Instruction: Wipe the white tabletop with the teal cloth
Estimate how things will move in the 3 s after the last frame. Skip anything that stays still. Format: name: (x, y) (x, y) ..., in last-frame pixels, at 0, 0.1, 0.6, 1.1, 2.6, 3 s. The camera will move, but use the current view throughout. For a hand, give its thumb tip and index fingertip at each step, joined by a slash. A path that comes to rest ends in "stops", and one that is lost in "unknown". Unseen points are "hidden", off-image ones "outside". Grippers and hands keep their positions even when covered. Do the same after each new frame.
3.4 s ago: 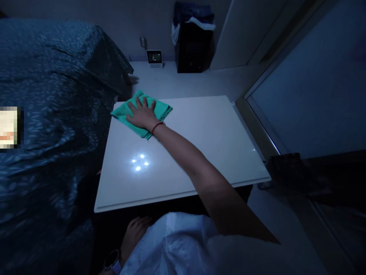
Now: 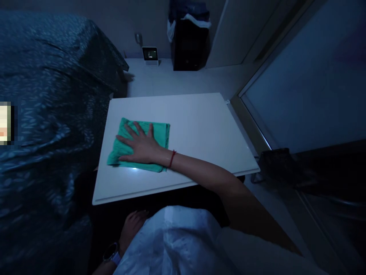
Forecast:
teal cloth: (141, 145) (166, 138) (231, 142) (145, 153) (134, 177) (125, 184)
right hand: (115, 159)/(117, 135) (144, 143)/(145, 127) (218, 131)/(223, 121) (125, 164)/(123, 143) (111, 193)/(109, 167) (105, 202)/(97, 181)

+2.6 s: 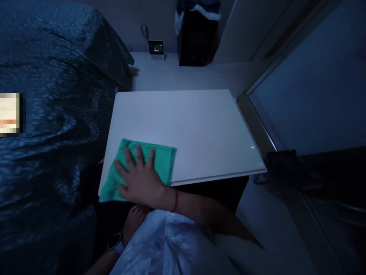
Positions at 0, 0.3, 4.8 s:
teal cloth: (139, 171) (130, 177) (212, 132)
right hand: (117, 186)/(115, 160) (111, 194)/(103, 173) (196, 131)/(196, 116)

